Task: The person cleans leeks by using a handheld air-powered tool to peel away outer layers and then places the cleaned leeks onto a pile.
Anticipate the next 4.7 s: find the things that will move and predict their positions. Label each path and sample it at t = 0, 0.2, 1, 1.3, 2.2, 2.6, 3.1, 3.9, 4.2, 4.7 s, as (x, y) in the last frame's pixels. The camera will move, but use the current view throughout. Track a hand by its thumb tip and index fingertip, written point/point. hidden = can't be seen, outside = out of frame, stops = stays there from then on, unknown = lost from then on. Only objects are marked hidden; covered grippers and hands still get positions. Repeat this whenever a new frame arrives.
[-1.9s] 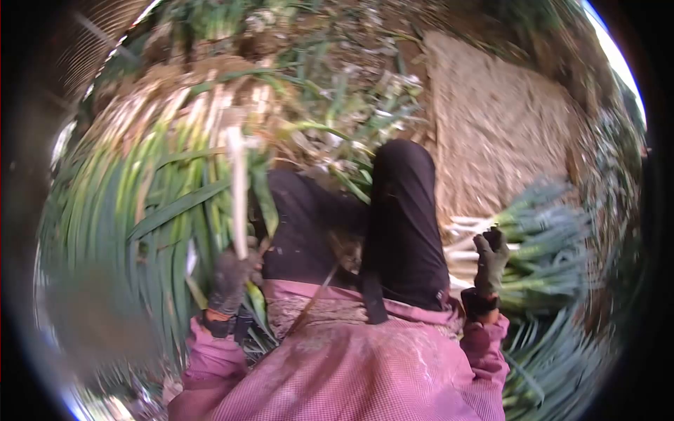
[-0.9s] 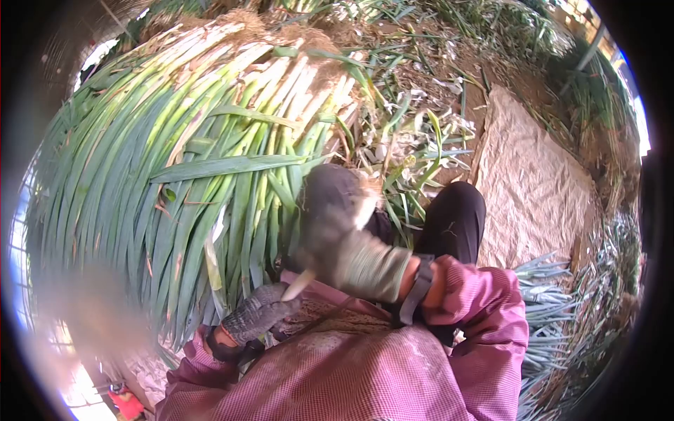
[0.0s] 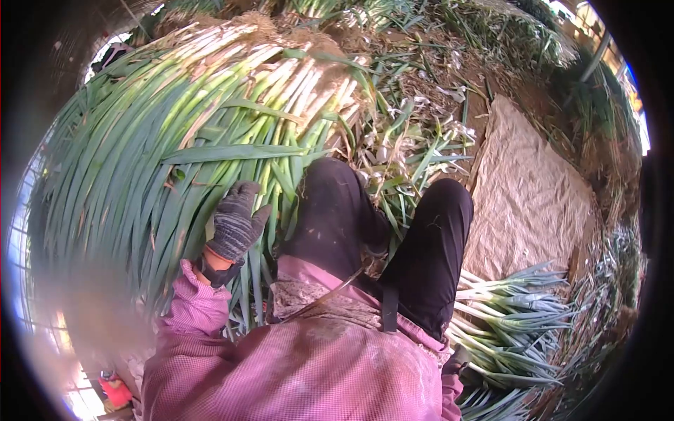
air peeling gun with hose: (368, 263) (368, 263) (394, 251) (343, 214) (298, 211) (309, 201) (301, 217) (295, 207) (306, 156) (308, 170)
long leek: hidden hidden hidden hidden hidden (285, 137) (288, 175) (279, 179) (278, 159) (288, 121)
left hand: (264, 208)/(256, 189) (241, 212)/(234, 193) (284, 227)/(275, 213) (306, 240)/(320, 234) (271, 175)/(272, 168) (287, 145)/(283, 133) (293, 180)/(278, 169) (284, 201)/(278, 194) (278, 203)/(281, 198) (281, 154)/(280, 151)
right hand: (459, 343)/(460, 345) (491, 288)/(493, 288) (375, 243)/(375, 245) (325, 252)/(326, 251) (280, 238)/(281, 229) (295, 226)/(294, 215) (285, 250)/(287, 234) (274, 232)/(278, 219) (288, 172)/(294, 166) (287, 190)/(292, 182)

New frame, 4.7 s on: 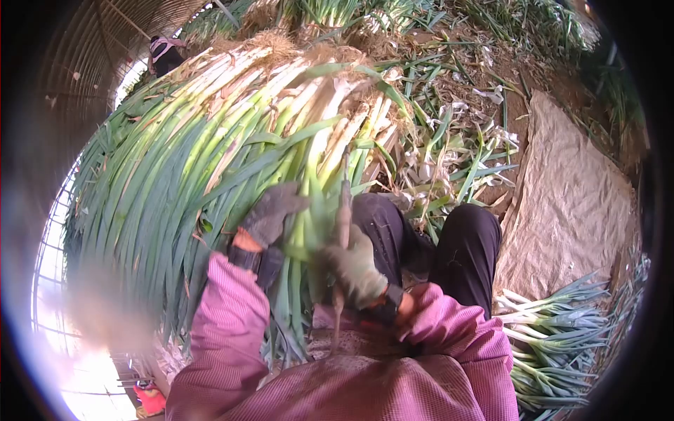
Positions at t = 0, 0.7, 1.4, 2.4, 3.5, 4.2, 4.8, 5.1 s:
air peeling gun with hose: (343, 221) (340, 249) (340, 234) (347, 245) (334, 232) (326, 255) (327, 259) (317, 278)
long leek: (311, 184) (321, 187) (319, 190) (331, 196) stops
thin leek: hidden hidden hidden (304, 205) (308, 240) (306, 241) (315, 245) (302, 252)
left hand: (312, 204)/(311, 197) (322, 211)/(309, 190) (314, 243)/(303, 222) (318, 234)/(317, 225) (310, 310)/(303, 290) (298, 297)/(301, 282) (313, 269)/(311, 259) (304, 277)/(299, 265)
right hand: (321, 245)/(327, 233) (315, 281)/(322, 268) (319, 256)/(323, 241) (318, 270)/(324, 255) (314, 252)/(315, 241) (304, 286)/(309, 266) (310, 290)/(314, 275) (302, 306)/(307, 290)

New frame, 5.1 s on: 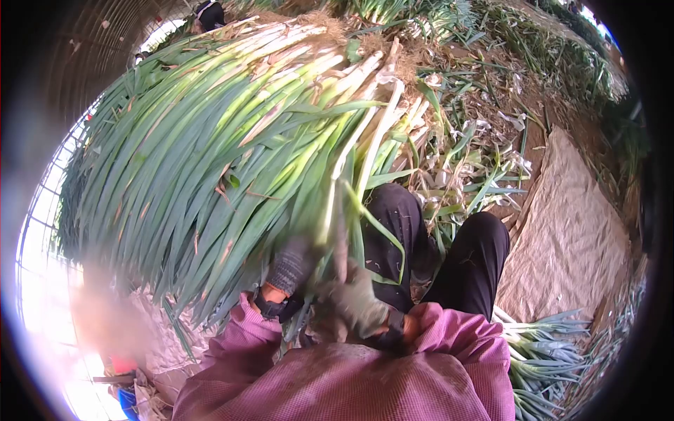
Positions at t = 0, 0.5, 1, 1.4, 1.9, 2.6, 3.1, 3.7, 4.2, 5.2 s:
air peeling gun with hose: (340, 253) (342, 246) (328, 257) (341, 219) (344, 215) (331, 242) (336, 244) (333, 257) (336, 223) (357, 233)
thin leek: (324, 226) (318, 226) (307, 263) (304, 271) (317, 268) (257, 315) (149, 343) hidden hidden hidden
long leek: hidden hidden hidden hidden hidden hidden hidden hidden (275, 152) (374, 159)
left hand: (322, 251)/(319, 239) (306, 262)/(308, 255) (294, 287)/(304, 280) (294, 306)/(301, 297) (313, 276)/(315, 272) (251, 325)/(262, 328) (152, 355)/(149, 352) (235, 200)/(230, 187) (305, 152)/(302, 142) (339, 160)/(331, 152)
right hand: (321, 278)/(326, 263) (321, 275)/(328, 262) (314, 283)/(319, 267) (322, 244)/(329, 225) (328, 237)/(334, 215) (316, 276)/(320, 265) (319, 272)/(319, 262) (317, 267)/(321, 258) (318, 252)/(321, 243) (336, 251)/(336, 240)

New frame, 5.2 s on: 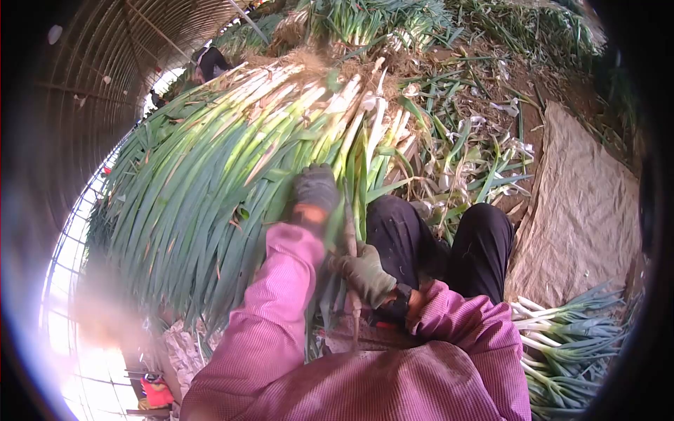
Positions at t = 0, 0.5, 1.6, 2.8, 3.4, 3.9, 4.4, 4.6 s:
air peeling gun with hose: (351, 242) (339, 264) (332, 254) (349, 232) (349, 256) (362, 228) (350, 231) (353, 238)
long leek: (337, 174) (329, 205) (303, 283) (365, 203) stops
loose green leek leaf: hidden hidden hidden (295, 129) (381, 156) (374, 89) (401, 110) (401, 110)
left hand: (332, 182)/(324, 176) (326, 227)/(315, 220) (296, 305)/(311, 309) (300, 157)/(298, 151) (363, 182)/(359, 178) (311, 122)/(309, 121) (311, 156)/(303, 145) (313, 172)/(303, 160)
right hand: (333, 261)/(333, 251) (324, 289)/(329, 277) (317, 278)/(321, 264) (334, 255)/(336, 247) (331, 268)/(333, 262) (347, 245)/(348, 238) (337, 253)/(340, 248) (337, 258)/(341, 254)

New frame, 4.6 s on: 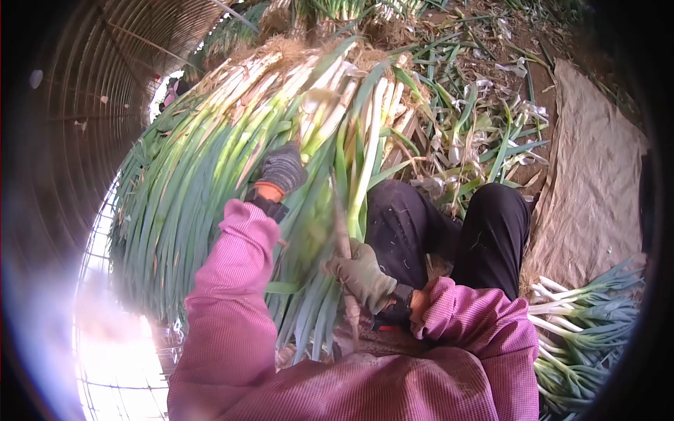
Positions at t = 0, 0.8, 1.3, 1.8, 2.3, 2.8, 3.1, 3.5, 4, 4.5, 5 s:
air peeling gun with hose: (342, 240) (343, 261) (347, 216) (340, 199) (337, 234) (341, 230) (334, 232) (334, 218) (339, 216) (340, 227) (347, 202)
thick leek: (307, 151) (335, 190) (326, 212) (315, 236) (310, 188) (317, 204) (303, 257) (304, 259) (316, 257) (317, 255) (304, 264)
left hand: (302, 166)/(290, 154) (331, 217)/(324, 202) (326, 267)/(312, 235) (328, 295)/(306, 263) (313, 212)/(299, 190) (300, 235)/(315, 235) (300, 278)/(314, 286) (301, 277)/(319, 288) (315, 296)/(309, 283) (318, 298)/(307, 282) (294, 310)/(306, 308)
right hand: (326, 265)/(332, 257) (324, 293)/(332, 280) (326, 243)/(330, 237) (325, 216)/(328, 209) (319, 262)/(326, 248) (322, 261)/(331, 250) (320, 266)/(324, 251) (322, 249)/(324, 238) (321, 248)/(326, 238) (323, 257)/(331, 244) (333, 213)/(341, 219)

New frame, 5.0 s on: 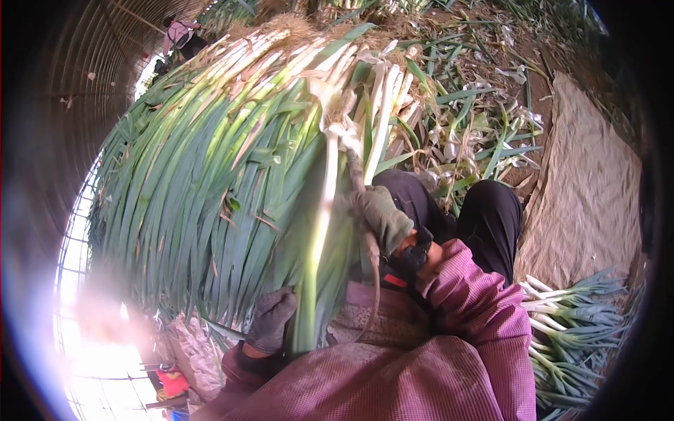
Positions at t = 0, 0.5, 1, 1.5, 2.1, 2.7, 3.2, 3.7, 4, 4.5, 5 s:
air peeling gun with hose: (358, 187) (371, 207) (359, 211) (352, 222) (335, 260) (336, 223) (332, 253) (330, 196) (324, 203) (331, 190) (348, 204)
thick leek: (314, 253) (326, 216) (337, 176) stops
leek with curved stem: hidden hidden hidden (251, 115) (304, 188) (297, 216) (307, 211) (313, 239) (311, 244) (296, 276) (317, 270)
left hand: (297, 302)/(308, 300) (307, 250)/(313, 244) (278, 153)/(275, 142) (262, 127)/(248, 113) (302, 212)/(291, 207) (305, 267)/(283, 248) (309, 255)/(291, 238) (314, 290)/(299, 273) (313, 292)/(307, 282) (288, 320)/(305, 316) (319, 321)/(306, 314)
right hand: (342, 198)/(350, 205) (346, 232)/(353, 221) (340, 254)/(343, 236) (337, 256)/(339, 244) (321, 291)/(321, 269) (316, 259)/(318, 240) (314, 280)/(316, 262) (312, 216)/(316, 216) (308, 223)/(313, 222) (314, 213)/(316, 215) (324, 227)/(330, 224)

